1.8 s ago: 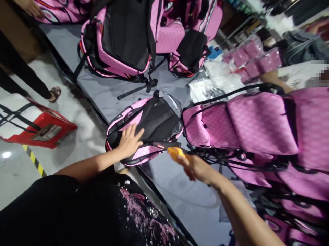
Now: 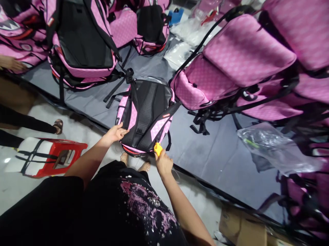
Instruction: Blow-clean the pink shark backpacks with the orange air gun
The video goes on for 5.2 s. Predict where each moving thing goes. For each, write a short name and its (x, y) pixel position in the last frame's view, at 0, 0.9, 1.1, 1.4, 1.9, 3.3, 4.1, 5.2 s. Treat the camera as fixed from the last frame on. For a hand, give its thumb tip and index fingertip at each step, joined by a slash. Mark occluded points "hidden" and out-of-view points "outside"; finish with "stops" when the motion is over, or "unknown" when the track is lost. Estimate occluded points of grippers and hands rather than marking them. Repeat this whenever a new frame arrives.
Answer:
orange air gun: (158, 149) (164, 165) (165, 176) (150, 180) (150, 178) (248, 192) (188, 174) hidden
pink shark backpack: (146, 116) (149, 115) (151, 117) (150, 117) (148, 118) (166, 126) (159, 127) (174, 135)
left hand: (122, 124)/(126, 128) (122, 122)/(122, 134) (124, 122)/(124, 133) (129, 122)/(130, 131) (142, 149)/(151, 142) (152, 161)/(158, 149) (161, 160)/(165, 145) (206, 138)/(188, 135)
right hand: (157, 156)/(165, 154) (161, 169)/(165, 167) (162, 183)/(164, 181) (149, 185)/(151, 185) (148, 182)/(149, 182) (238, 177)/(233, 189) (196, 170)/(182, 179) unknown

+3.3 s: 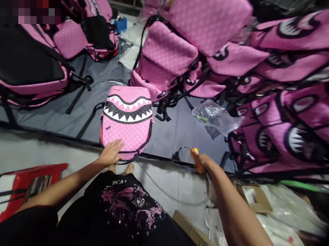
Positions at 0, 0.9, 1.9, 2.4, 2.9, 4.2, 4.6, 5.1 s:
orange air gun: (195, 155) (149, 157) hidden hidden hidden (123, 137) (117, 132) (122, 125)
pink shark backpack: (127, 122) (120, 124) (124, 128) (115, 120) (113, 118) (112, 112) (113, 111) (117, 114)
left hand: (122, 157)/(125, 145) (129, 154)/(128, 139) (143, 123)/(134, 124) (121, 95)/(119, 99) (108, 98)/(107, 104) (121, 99)/(120, 102) (125, 104)/(123, 104) (122, 145)/(123, 143)
right hand: (187, 146)/(187, 157) (153, 152)/(147, 163) unknown

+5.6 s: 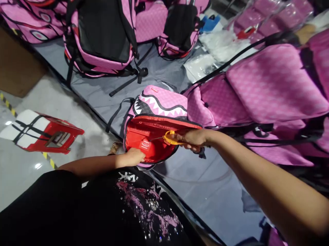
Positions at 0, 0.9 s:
orange air gun: (171, 138) (190, 190)
left hand: (143, 159)/(141, 161) (132, 116)/(128, 106)
right hand: (168, 133)/(176, 145) (181, 183)/(177, 183)

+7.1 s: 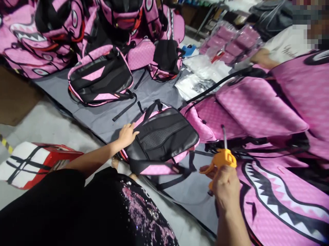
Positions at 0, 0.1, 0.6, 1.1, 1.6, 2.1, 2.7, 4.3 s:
orange air gun: (223, 161) (216, 158) (176, 137) (199, 150) (238, 183) (197, 196) (154, 192) (156, 190)
left hand: (137, 133)/(134, 127) (140, 134)/(139, 129) (135, 131)/(141, 138) (149, 145)/(150, 136) (156, 153)/(157, 154) (162, 163)/(164, 153) (137, 133)/(137, 134) (143, 128)/(153, 142)

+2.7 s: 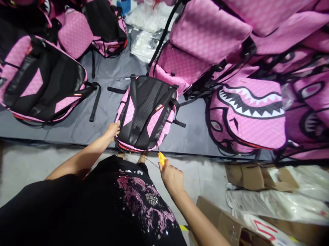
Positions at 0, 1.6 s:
left hand: (120, 121)/(120, 122) (122, 113)/(137, 120)
right hand: (161, 164)/(166, 167) (159, 157)/(163, 158)

